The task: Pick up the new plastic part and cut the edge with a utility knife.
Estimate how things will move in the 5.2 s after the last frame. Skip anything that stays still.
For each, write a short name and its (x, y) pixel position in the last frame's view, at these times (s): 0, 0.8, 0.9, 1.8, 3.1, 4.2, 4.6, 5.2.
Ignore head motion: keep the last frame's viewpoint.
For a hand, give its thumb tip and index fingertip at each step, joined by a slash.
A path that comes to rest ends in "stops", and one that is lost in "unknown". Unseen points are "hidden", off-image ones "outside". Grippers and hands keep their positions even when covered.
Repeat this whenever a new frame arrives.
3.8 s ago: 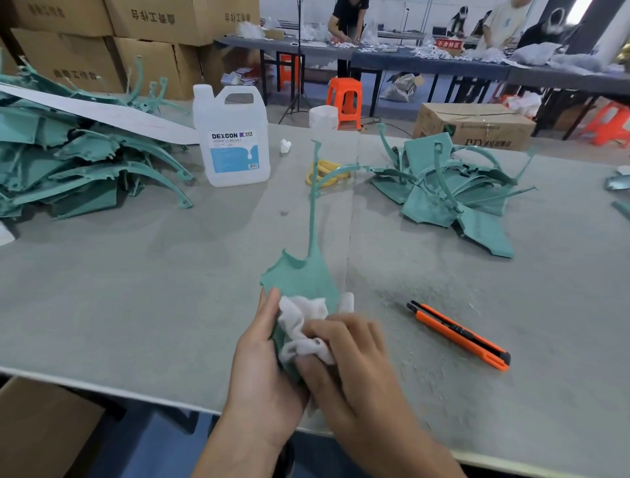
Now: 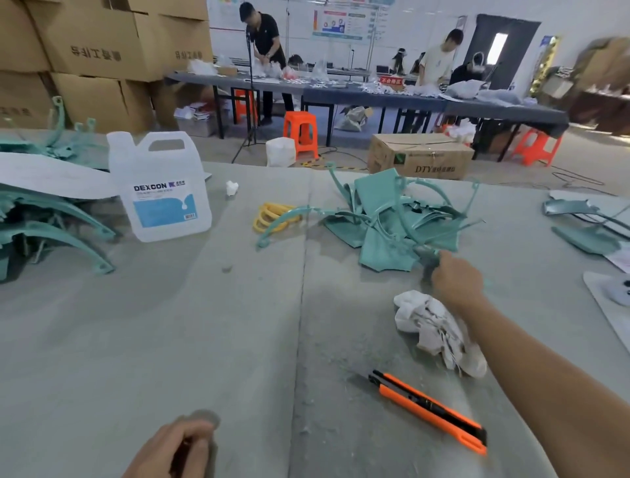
green plastic part with long arm: (429, 259) (269, 403) (266, 400) (271, 431) (251, 410) (256, 394) stops
orange and black utility knife: (428, 411) (428, 411) (428, 411) (396, 442) (362, 402) (327, 393) (322, 390) (336, 366)
left hand: (205, 438)/(212, 418) (238, 427)/(237, 393) (239, 422)/(238, 389) outside/(262, 446) (194, 441)/(221, 420) (259, 384)/(239, 401) (255, 382)/(232, 411) (257, 380)/(232, 415)
right hand: (440, 272)/(440, 269) (353, 414)/(348, 348) (407, 393)/(412, 358) (389, 445)/(383, 420) (344, 411)/(353, 403) (328, 398)/(322, 392) (321, 389)/(315, 377) (334, 365)/(335, 353)

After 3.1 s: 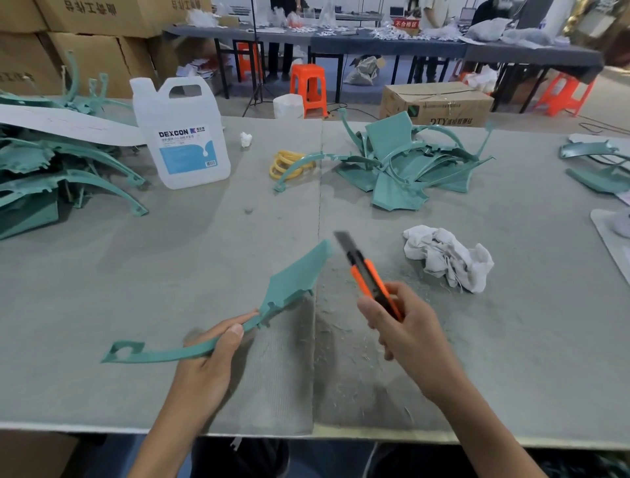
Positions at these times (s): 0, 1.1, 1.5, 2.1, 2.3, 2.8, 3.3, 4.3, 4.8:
green plastic part with long arm: (285, 291) (291, 281) (290, 280) (291, 281) (291, 279) (291, 281) (293, 280) (293, 286) (292, 287)
orange and black utility knife: (375, 286) (346, 277) (341, 276) (352, 264) (373, 262) (350, 263) (356, 264) (316, 293) (303, 285)
left hand: (239, 326)/(259, 312) (289, 284)/(272, 301) (285, 283)/(266, 308) (286, 284)/(266, 313) (284, 286)/(265, 314) (284, 287)/(263, 314) (286, 285)/(267, 313) (294, 299)/(279, 318) (293, 299)/(279, 318)
right hand: (360, 300)/(367, 298) (346, 290)/(342, 287) (341, 283)/(335, 278) (350, 268)/(351, 264) (368, 261)/(369, 266) (347, 271)/(345, 269) (353, 268)/(355, 268) (327, 293)/(313, 255) (320, 282)/(308, 249)

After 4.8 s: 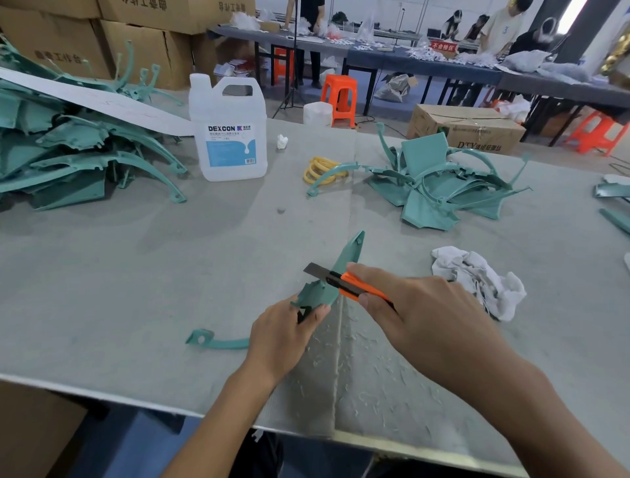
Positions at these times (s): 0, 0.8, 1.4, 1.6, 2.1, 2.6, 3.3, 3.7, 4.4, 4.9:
green plastic part with long arm: (323, 290) (338, 277) (337, 275) (339, 275) (338, 274) (341, 279) (323, 269) (329, 276) stops
orange and black utility knife: (361, 289) (383, 273) (378, 268) (418, 230) (375, 262) (374, 238) (388, 291) (376, 326) (384, 321) (375, 328)
left hand: (324, 302)/(306, 319) (338, 287)/(323, 299) (338, 286)/(321, 299) (339, 286)/(320, 296) (338, 285)/(319, 299) (341, 286)/(326, 291) (289, 300)/(298, 261) (310, 297)/(324, 287) (310, 290)/(321, 290) (310, 292)/(318, 289)
right hand: (364, 289)/(356, 255) (382, 271)/(372, 244) (378, 266)/(370, 243) (417, 233)/(411, 215) (376, 264)/(364, 243) (363, 238)/(365, 227) (383, 297)/(383, 301) (375, 331)/(372, 306) (385, 325)/(378, 298) (373, 330)/(368, 302)

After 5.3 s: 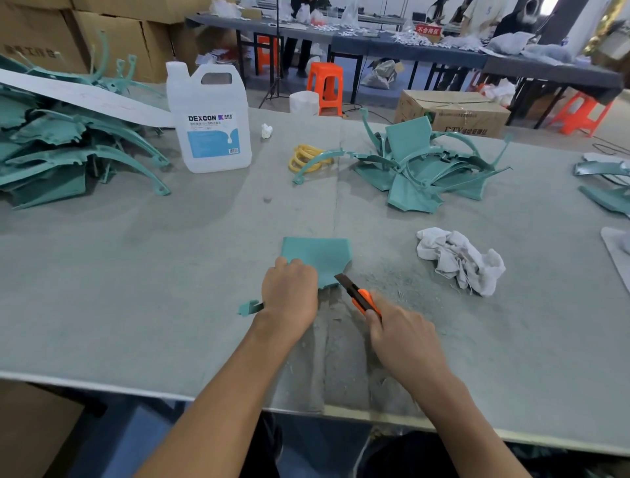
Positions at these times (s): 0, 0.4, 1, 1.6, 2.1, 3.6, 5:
green plastic part with long arm: (314, 262) (314, 263) (307, 261) (309, 263) (317, 247) (311, 256) (312, 265)
orange and black utility knife: (368, 304) (367, 304) (345, 261) (346, 271) (367, 284) stops
left hand: (298, 276)/(305, 274) (298, 275)/(306, 274) (337, 295)/(344, 267) (288, 297)/(284, 258) (302, 277)/(305, 260) (332, 309)/(316, 269) (321, 299)/(323, 281)
right hand: (369, 306)/(365, 292) (369, 306)/(367, 304) (336, 274)/(352, 288) (330, 270)/(350, 287) (362, 286)/(370, 288) (369, 287)/(371, 289) (369, 290)/(365, 286)

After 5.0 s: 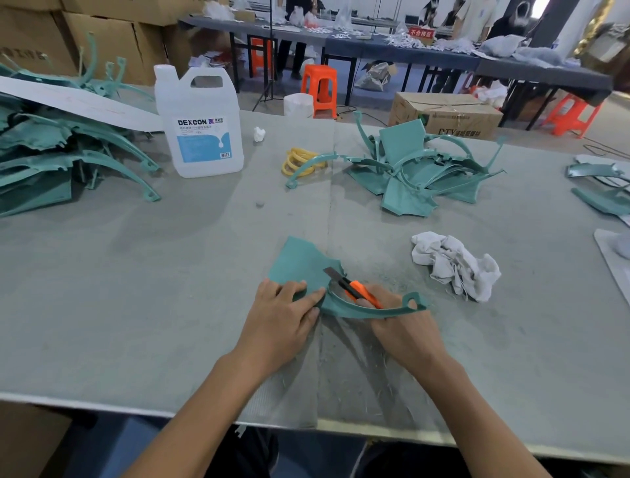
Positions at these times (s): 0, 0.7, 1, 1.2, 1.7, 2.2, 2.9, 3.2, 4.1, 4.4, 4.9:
green plastic part with long arm: (304, 273) (311, 269) (310, 268) (310, 268) (311, 267) (313, 268) (312, 257) stops
orange and black utility knife: (364, 295) (363, 293) (361, 299) (367, 290) (368, 293) (371, 298) (362, 284) (374, 294) (377, 299) (379, 293) (369, 297)
left hand: (314, 308)/(316, 289) (332, 313)/(307, 290) (331, 314)/(308, 290) (331, 315)/(308, 290) (329, 311)/(306, 292) (301, 291)/(294, 268) (298, 274)/(295, 259) stops
right hand: (363, 297)/(359, 294) (361, 299)/(360, 296) (358, 303)/(356, 295) (363, 296)/(362, 284) (360, 300)/(369, 307) (371, 305)/(365, 303) (358, 286)/(356, 290) (369, 297)/(370, 300) (363, 294)/(394, 309) (370, 287)/(398, 311) (356, 293)/(376, 306)

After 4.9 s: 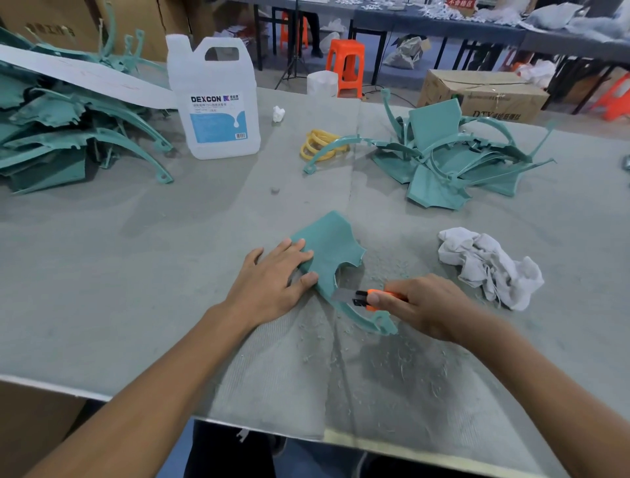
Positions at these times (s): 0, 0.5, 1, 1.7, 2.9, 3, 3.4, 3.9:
green plastic part with long arm: (328, 249) (326, 248) (328, 248) (328, 246) (322, 250) (323, 250) (324, 245) (320, 230)
orange and black utility knife: (388, 299) (386, 273) (399, 284) (396, 297) (363, 327) (361, 325) (362, 293) (393, 271)
left hand: (312, 271)/(310, 252) (300, 264)/(309, 249) (307, 266)/(308, 250) (306, 266)/(308, 251) (326, 297)/(299, 242) (322, 295)/(300, 243) (331, 285)/(302, 246) (315, 246)/(313, 243)
right hand: (374, 296)/(395, 308) (374, 275)/(406, 280) (391, 290)/(424, 274) (385, 294)/(405, 309) (359, 301)/(372, 337) (361, 310)/(374, 341) (352, 286)/(376, 313) (397, 259)/(398, 298)

